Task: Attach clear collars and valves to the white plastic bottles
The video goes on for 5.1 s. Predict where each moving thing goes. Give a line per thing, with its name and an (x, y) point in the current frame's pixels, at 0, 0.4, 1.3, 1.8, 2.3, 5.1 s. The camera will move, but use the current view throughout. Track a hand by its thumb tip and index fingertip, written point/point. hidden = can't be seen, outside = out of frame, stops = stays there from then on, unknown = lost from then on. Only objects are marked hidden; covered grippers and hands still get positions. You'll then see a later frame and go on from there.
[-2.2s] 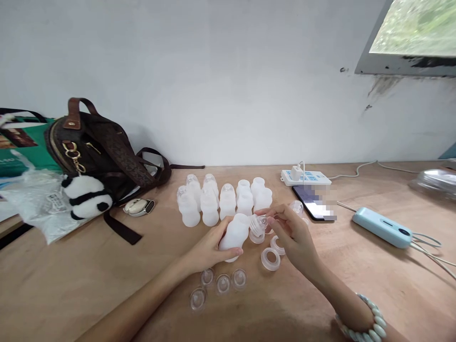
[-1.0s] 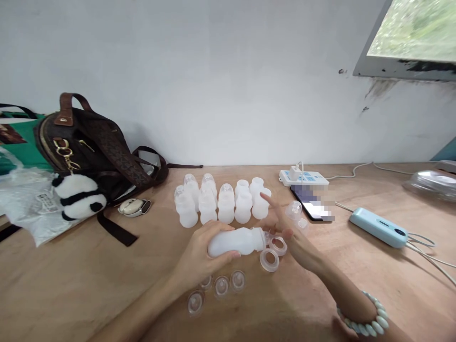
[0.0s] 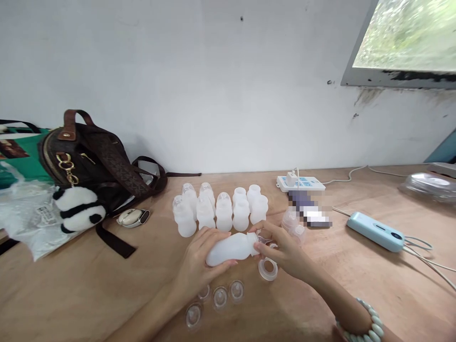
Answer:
white plastic bottle: (231, 249) (231, 252) (221, 236) (226, 244) (234, 245) (224, 194)
clear collar with valve: (258, 244) (258, 247) (247, 225) (256, 237) (256, 232) (224, 189)
clear dome cap: hidden hidden (312, 195) (265, 236) (261, 227) (224, 186)
left hand: (236, 258)/(233, 240) (238, 263)/(234, 243) (224, 243)/(218, 230) (229, 249)/(225, 242) (234, 252)/(233, 246) (228, 242)/(233, 237)
right hand: (251, 243)/(249, 238) (250, 244)/(256, 245) (298, 200)/(299, 196) (261, 245)/(253, 225) (254, 239)/(250, 221) unknown

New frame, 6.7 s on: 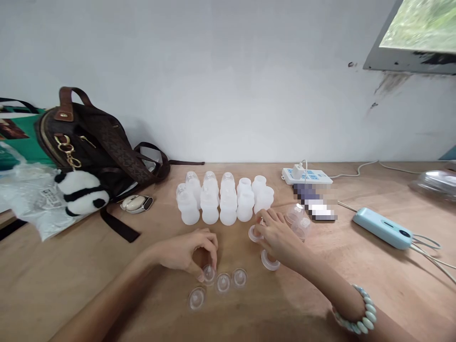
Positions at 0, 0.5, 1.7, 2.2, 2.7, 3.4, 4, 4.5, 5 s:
white plastic bottle: (245, 205) (245, 205) (245, 205) (245, 205) (245, 205) (245, 205) (238, 226) (231, 231) (233, 233)
clear collar ring: (255, 233) (245, 241) (247, 248) (245, 248) (246, 248) (254, 230) (261, 224) (259, 221) (258, 227)
clear silicone valve: (209, 274) (244, 244) (246, 249) (244, 248) (247, 246) (257, 229) (267, 221) (267, 218) (266, 223)
left hand: (213, 286)/(215, 274) (249, 260)/(246, 238) (252, 263)/(252, 244) (253, 262)/(247, 250) (251, 262)/(253, 241) (227, 247)/(241, 230) (241, 247)/(235, 224) (224, 229)/(228, 223) (223, 223)/(230, 224)
right hand: (260, 235)/(258, 237) (248, 249)/(244, 240) (244, 243)/(251, 241) (246, 240)/(250, 251) (247, 236)/(257, 242) (251, 238)/(253, 229) (256, 228)/(257, 224) (260, 229)/(256, 211) (257, 233)/(251, 218)

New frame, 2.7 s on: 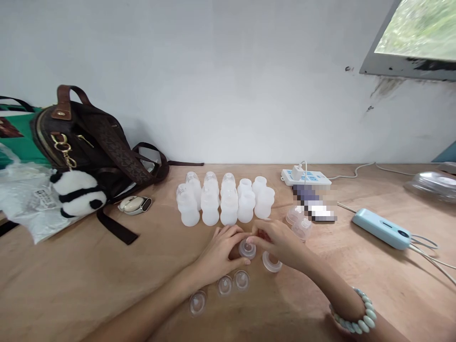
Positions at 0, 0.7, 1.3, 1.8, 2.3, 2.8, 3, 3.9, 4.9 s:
white plastic bottle: (246, 206) (246, 206) (239, 227) (232, 232) (234, 234) (235, 234) (238, 237) stops
clear collar ring: (247, 249) (255, 231) (263, 224) (261, 221) (260, 227) (261, 226) (263, 228) (262, 229) (264, 225)
clear silicone valve: (248, 247) (258, 230) (269, 221) (269, 218) (268, 224) (268, 224) (269, 226) hidden hidden
left hand: (252, 264)/(254, 242) (227, 249)/(242, 231) (243, 248)/(237, 224) (225, 230)/(229, 224) (224, 224)/(231, 224) (227, 228)/(233, 226) (231, 236)/(236, 229) (232, 233)/(236, 228) (243, 247)/(240, 231)
right hand: (248, 237)/(258, 243) (253, 239)/(254, 230) (259, 228)/(259, 225) (262, 230)/(257, 211) (258, 234)/(253, 218) (256, 231)/(253, 218) (260, 221)/(257, 218) (259, 219)/(260, 227) (257, 219)/(268, 230)

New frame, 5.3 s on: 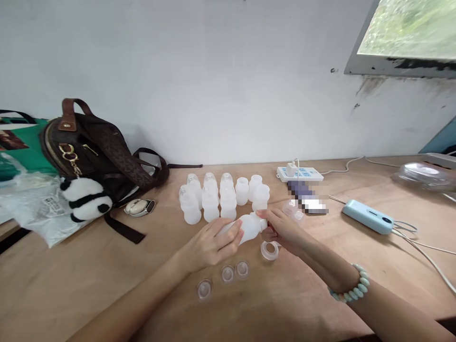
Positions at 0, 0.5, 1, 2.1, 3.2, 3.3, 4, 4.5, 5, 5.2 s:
white plastic bottle: (241, 230) (246, 230) (235, 229) (230, 231) (244, 201) stops
clear collar ring: (260, 221) (268, 220) (257, 218) (254, 222) (247, 190) stops
clear collar ring: hidden hidden (265, 219) (265, 219) (265, 219) (265, 219) (265, 219) (263, 221) (246, 230) (244, 239)
clear silicone valve: hidden hidden (262, 215) (261, 220) hidden hidden (248, 185) stops
clear silicone valve: (228, 274) (228, 274) (228, 274) (228, 274) (228, 274) (228, 274) (228, 274) (232, 258) (244, 244) (243, 245)
clear dome cap: hidden hidden (296, 187) (263, 219) (247, 186) stops
left hand: (236, 235)/(243, 239) (249, 238)/(246, 221) (236, 237)/(234, 225) (233, 239)/(227, 226) (226, 232)/(233, 231) (226, 232)/(233, 232) (233, 305)/(235, 269) (241, 269)/(235, 261) (252, 253)/(247, 230) (252, 255)/(246, 228)
right hand: (253, 211)/(265, 224) (262, 213)/(267, 217) (284, 190)/(288, 193) (259, 228)/(251, 214) (245, 193)/(244, 183) (245, 193)/(244, 182) (265, 214)/(269, 219) (266, 220)/(266, 227) (251, 236)/(247, 236) (249, 240)/(246, 234)

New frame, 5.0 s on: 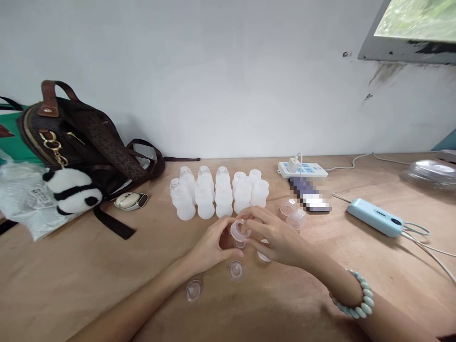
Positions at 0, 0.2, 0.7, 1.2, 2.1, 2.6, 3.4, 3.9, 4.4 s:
white plastic bottle: (239, 181) (239, 181) (239, 181) (239, 181) (238, 177) (234, 220) (223, 222) (225, 227) (232, 227)
clear collar ring: (239, 230) (238, 240) (239, 243) (240, 245) (241, 241) (240, 242) (258, 214) (254, 220) (258, 221)
clear silicone valve: (239, 243) (238, 244) (239, 243) (241, 243) (242, 239) (240, 239) (266, 213) (261, 217) (266, 217)
left hand: (247, 253)/(243, 229) (247, 256)/(242, 227) (246, 252)/(243, 243) (243, 255)/(238, 244) (242, 255)/(247, 229) (233, 249)/(221, 211) (209, 223)/(217, 216) (216, 226)/(224, 220) (225, 234)/(227, 221)
right hand: (246, 236)/(242, 236) (244, 240)/(241, 233) (241, 235)/(241, 241) (244, 230)/(243, 241) (244, 171)/(236, 169) (258, 206)/(257, 201) (260, 223)/(254, 205) (252, 225)/(247, 209) (255, 228)/(253, 205)

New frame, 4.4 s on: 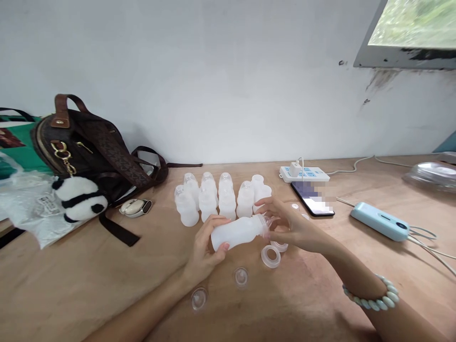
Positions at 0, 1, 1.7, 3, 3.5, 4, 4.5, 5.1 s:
white plastic bottle: (237, 233) (238, 236) (239, 238) (225, 227) (230, 235) (230, 233) (244, 235) (249, 215)
clear collar ring: (262, 226) (262, 230) (261, 229) (247, 214) (255, 223) (254, 222) (256, 221) (253, 201)
clear silicone valve: (270, 222) hidden hidden (253, 210) (264, 219) (261, 218) (260, 215) (254, 196)
clear dome cap: hidden hidden hidden (269, 210) (267, 218) (262, 218) (260, 215) (254, 196)
left hand: (230, 240)/(231, 226) (231, 244)/(233, 229) (236, 250)/(236, 229) (224, 237)/(218, 220) (230, 247)/(223, 227) (228, 243)/(222, 226) (242, 246)/(241, 236) (227, 218)/(241, 226)
right hand: (260, 234)/(257, 210) (260, 214)/(258, 216) (256, 224)/(264, 228) (277, 206)/(275, 209) (272, 219)/(264, 210) (261, 223)/(256, 211) (247, 232)/(264, 230) (249, 213)/(264, 213)

